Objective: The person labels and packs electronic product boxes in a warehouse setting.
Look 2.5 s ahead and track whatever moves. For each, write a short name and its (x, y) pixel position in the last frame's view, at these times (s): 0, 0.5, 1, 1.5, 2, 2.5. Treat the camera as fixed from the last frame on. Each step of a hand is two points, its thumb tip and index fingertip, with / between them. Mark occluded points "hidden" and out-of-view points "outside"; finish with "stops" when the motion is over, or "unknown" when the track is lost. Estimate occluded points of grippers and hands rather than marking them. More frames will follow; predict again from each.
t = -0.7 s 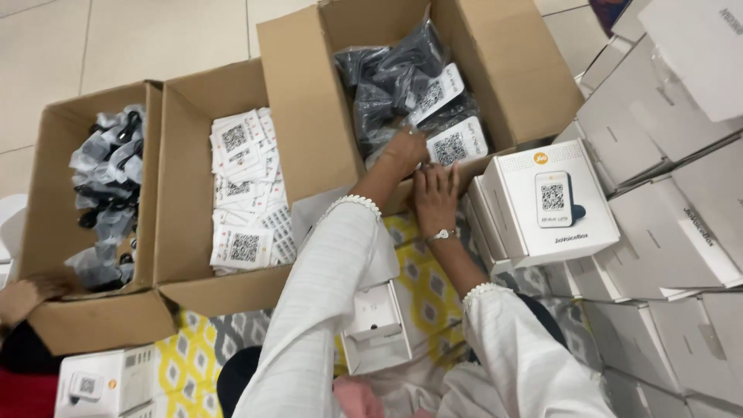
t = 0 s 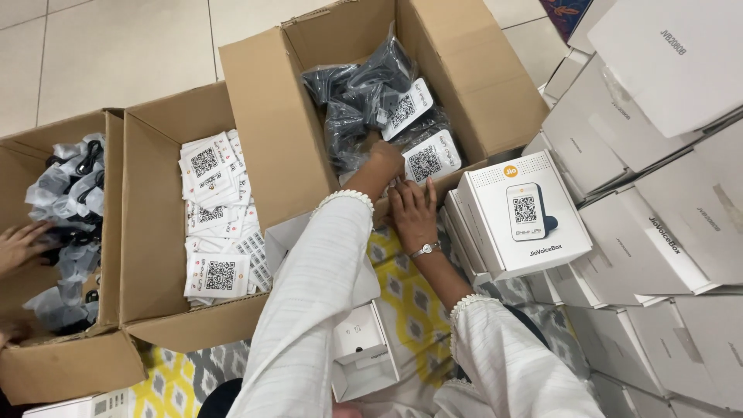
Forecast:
QR-code speaker in clear plastic bag: hidden (372, 148) (334, 265) (340, 336) (361, 334) (359, 331)
left hand: (400, 181)/(393, 164) (366, 150)/(371, 116) (317, 286)/(330, 275) (340, 356)/(359, 340) (368, 378)/(343, 348) (365, 368)/(340, 343)
right hand: (384, 218)/(391, 186) (380, 220)/(387, 188) (398, 239)/(406, 213) (354, 375)/(358, 337) (376, 318)/(378, 325) (391, 357)/(371, 310)

